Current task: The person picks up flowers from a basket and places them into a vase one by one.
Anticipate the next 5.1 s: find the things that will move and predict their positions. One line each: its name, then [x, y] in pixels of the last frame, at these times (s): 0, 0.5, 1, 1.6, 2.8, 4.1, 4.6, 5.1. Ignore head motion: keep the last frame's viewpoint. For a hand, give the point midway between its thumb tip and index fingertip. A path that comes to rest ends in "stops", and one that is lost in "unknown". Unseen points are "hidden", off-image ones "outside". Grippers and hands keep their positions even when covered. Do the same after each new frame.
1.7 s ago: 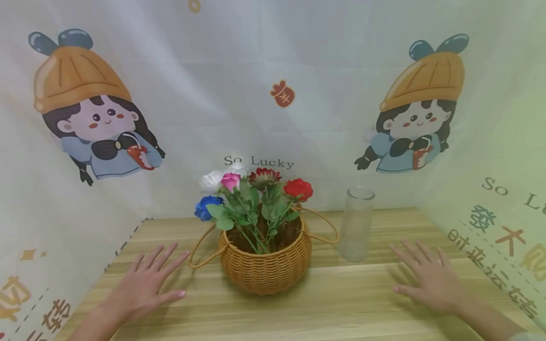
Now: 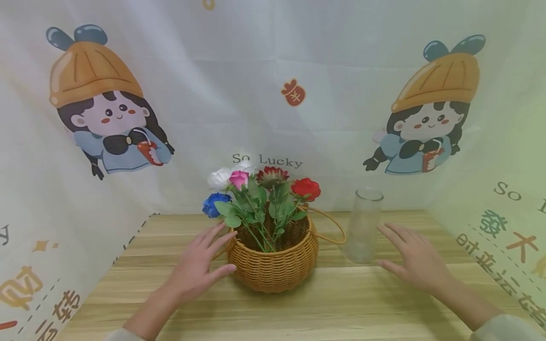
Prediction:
right hand: [363, 237] [354, 232] [347, 225] [329, 222] [298, 211] [266, 191] [260, 191] [254, 203]

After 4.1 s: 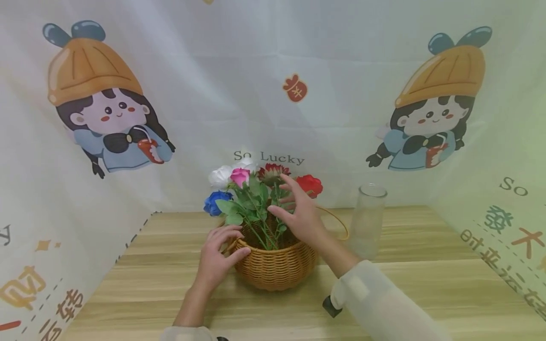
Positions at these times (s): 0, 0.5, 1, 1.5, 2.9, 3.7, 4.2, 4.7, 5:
pink rose: [240, 176] [240, 176] [240, 176] [240, 176] [229, 184] [219, 195] [217, 196] [230, 171] [239, 156]
right hand: [268, 189] [262, 189] [255, 201] [253, 212] [255, 218] [253, 231] [254, 233] [252, 220] [254, 210]

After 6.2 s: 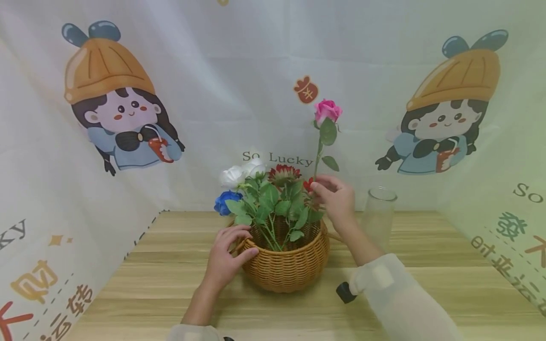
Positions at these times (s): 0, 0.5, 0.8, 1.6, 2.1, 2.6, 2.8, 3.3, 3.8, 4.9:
pink rose: [328, 113] [359, 87] [379, 70] [402, 63] [393, 84] [369, 164] stops
right hand: [303, 180] [326, 162] [344, 150] [370, 141] [372, 152] [377, 159] [378, 160] [375, 165] [367, 171] [316, 191]

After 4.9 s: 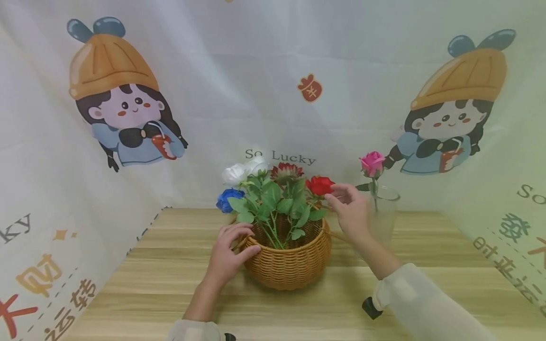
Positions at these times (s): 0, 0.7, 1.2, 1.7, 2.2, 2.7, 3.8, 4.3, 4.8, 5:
blue rose: [229, 200] [229, 200] [229, 200] [229, 200] [229, 200] [231, 198] [228, 182] [252, 155] [256, 148] [261, 144]
right hand: [318, 189] [284, 193] [272, 195] [267, 207] [263, 220] [261, 229] [262, 217] [267, 205] [270, 203] [275, 200]

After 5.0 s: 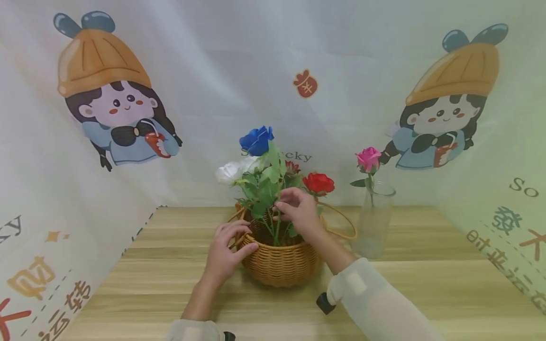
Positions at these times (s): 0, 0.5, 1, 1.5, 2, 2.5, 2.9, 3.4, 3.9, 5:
blue rose: [257, 141] [294, 116] [314, 109] [347, 98] [387, 88] [421, 80] [444, 73] [447, 76] [412, 108] [414, 168]
right hand: [271, 198] [294, 181] [306, 175] [325, 166] [351, 157] [375, 153] [391, 146] [394, 146] [382, 169] [379, 181]

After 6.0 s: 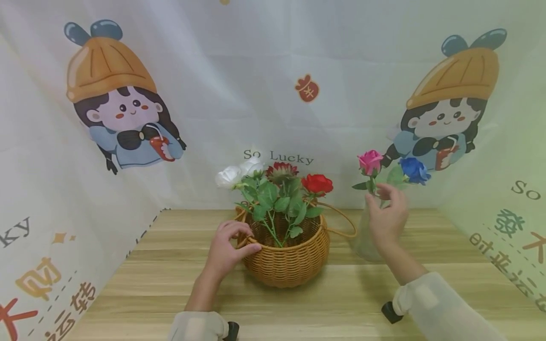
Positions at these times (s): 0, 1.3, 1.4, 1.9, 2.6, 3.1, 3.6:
right hand: [359, 188] [290, 190] [286, 190] [271, 188] [264, 196] [259, 206] [258, 210]

